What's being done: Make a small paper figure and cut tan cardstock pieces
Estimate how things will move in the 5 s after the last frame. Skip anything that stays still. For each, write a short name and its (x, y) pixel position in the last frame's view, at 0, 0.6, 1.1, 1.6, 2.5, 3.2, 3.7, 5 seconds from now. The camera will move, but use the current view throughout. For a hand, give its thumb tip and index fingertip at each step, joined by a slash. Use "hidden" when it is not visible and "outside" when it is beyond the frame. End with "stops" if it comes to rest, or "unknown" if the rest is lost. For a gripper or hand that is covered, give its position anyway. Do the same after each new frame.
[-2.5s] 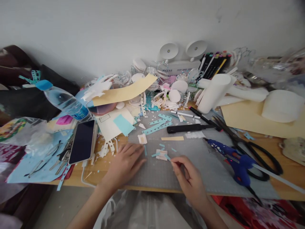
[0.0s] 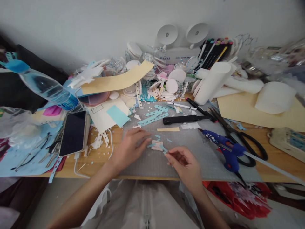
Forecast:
blue hot glue gun: (228, 148) (228, 148) (228, 148) (228, 148) (228, 148) (229, 138) (245, 135) (195, 145)
short light blue paper strip: (165, 151) (163, 164) (159, 186) (158, 176) (155, 161) (148, 152) (145, 152) (157, 143)
left hand: (148, 138)/(151, 135) (160, 161)/(162, 161) (156, 173)/(158, 180) (158, 174)/(156, 184) (154, 163)/(154, 167) (147, 155)/(146, 155) (146, 154)/(145, 156) (155, 145)/(156, 146)
right hand: (167, 154)/(170, 154) (165, 164)/(173, 166) (162, 180)/(167, 180) (157, 182)/(156, 182) (175, 163)/(174, 165) (226, 145)/(237, 148) (231, 144)/(242, 143) (186, 152)/(187, 154)

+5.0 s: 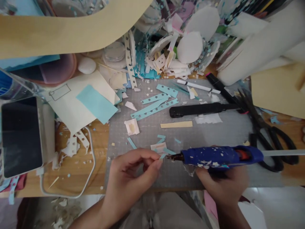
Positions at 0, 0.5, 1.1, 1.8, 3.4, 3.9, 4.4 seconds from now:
blue hot glue gun: (222, 157) (222, 158) (221, 159) (257, 147) (262, 152) stops
short light blue paper strip: (163, 156) (163, 158) (162, 157) (166, 189) (180, 205) (176, 159) (173, 165)
left hand: (160, 161)/(162, 163) (160, 164)/(162, 163) (158, 162)/(162, 162) (169, 195)/(160, 192) (176, 203)/(182, 186) unknown
right hand: (201, 160)/(202, 162) (200, 159)/(201, 159) (200, 158)/(202, 158) (238, 152)/(250, 151) (189, 198)/(192, 218) (182, 167)/(179, 168) (180, 174)/(176, 174)

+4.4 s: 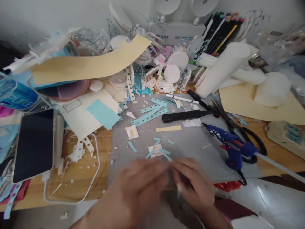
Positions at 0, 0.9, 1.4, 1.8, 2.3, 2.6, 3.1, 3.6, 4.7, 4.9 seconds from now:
small white paper figure with blue limbs: (155, 150) (155, 150) (155, 150) (155, 150) (155, 150) (155, 150) (155, 150) (154, 153) (154, 164) (155, 163)
short light blue paper strip: (168, 158) (161, 160) (159, 160) (159, 160) (159, 160) (158, 160) (160, 167) (156, 167) hidden hidden
right hand: (175, 168)/(170, 164) (165, 169)/(161, 170) (164, 167)/(158, 169) (162, 168)/(158, 173) (162, 168)/(158, 173) (161, 169)/(157, 172) (169, 165)/(162, 159) (157, 154)/(153, 154) (160, 165)/(158, 168) (164, 163)/(160, 166)

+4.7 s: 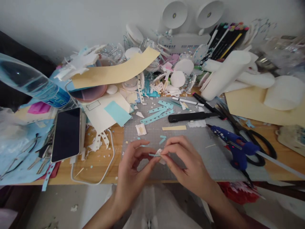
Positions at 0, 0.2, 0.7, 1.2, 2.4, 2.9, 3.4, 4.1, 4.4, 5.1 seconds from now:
small white paper figure with blue limbs: (160, 154) (161, 154) (160, 155) (161, 155) (155, 148) (155, 148) (154, 147) (157, 153) stops
short light blue paper strip: hidden hidden hidden hidden (149, 155) (149, 155) (148, 155) (155, 164) stops
short light blue paper strip: (139, 138) (139, 138) (139, 138) (139, 138) (139, 138) (139, 138) (139, 138) (139, 138) (142, 142) (143, 145)
right hand: (165, 154)/(163, 156) (168, 153)/(165, 155) (166, 156)/(164, 157) (172, 153)/(169, 157) (189, 137)/(183, 136) (179, 140)/(174, 140) (160, 154)/(161, 149) (186, 155)/(183, 156) (182, 155)/(178, 157) (188, 153)/(188, 155)

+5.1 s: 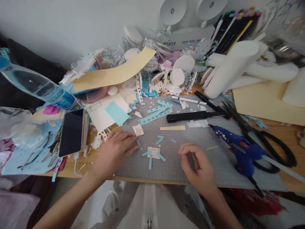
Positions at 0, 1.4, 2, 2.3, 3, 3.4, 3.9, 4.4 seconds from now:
small white paper figure with blue limbs: (153, 153) (153, 153) (153, 153) (153, 153) (153, 153) (165, 156) (148, 148) (149, 149)
short light blue paper strip: (150, 163) (150, 163) (150, 163) (150, 163) (150, 163) (172, 162) (157, 150) (157, 154)
short light blue paper strip: (140, 145) (152, 160) (141, 181) (141, 177) (135, 157) (155, 170) hidden hidden
left hand: (138, 145)/(139, 140) (144, 159)/(144, 162) (137, 181)/(138, 172) (134, 178)/(133, 181) (130, 157)/(135, 158) (148, 168)/(154, 169) (141, 163)/(148, 165) (137, 166)/(147, 167)
right hand: (183, 154)/(182, 157) (159, 163)/(157, 166) (150, 178)/(148, 187) (161, 166)/(156, 165) (193, 162)/(188, 159) (178, 156)/(172, 154) (196, 154)/(196, 152) (225, 151)/(234, 147)

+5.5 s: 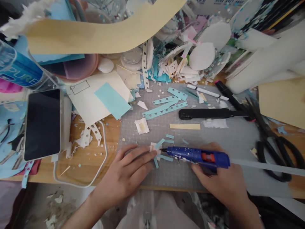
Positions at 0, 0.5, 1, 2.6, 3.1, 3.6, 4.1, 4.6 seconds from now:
blue hot glue gun: (200, 156) (200, 156) (202, 157) (259, 159) stops
short light blue paper strip: hidden hidden hidden (186, 219) (195, 161) (184, 156) (163, 152) (163, 150)
left hand: (147, 170)/(153, 169) (148, 169)/(153, 168) (147, 168)/(154, 168) (179, 215)/(171, 209) unknown
right hand: (197, 158)/(198, 154) (198, 158)/(198, 154) (199, 157)/(199, 154) (187, 225)/(184, 223) (199, 156)/(195, 157) (188, 157)/(183, 157) (165, 149)/(173, 147) (164, 146)/(173, 143)

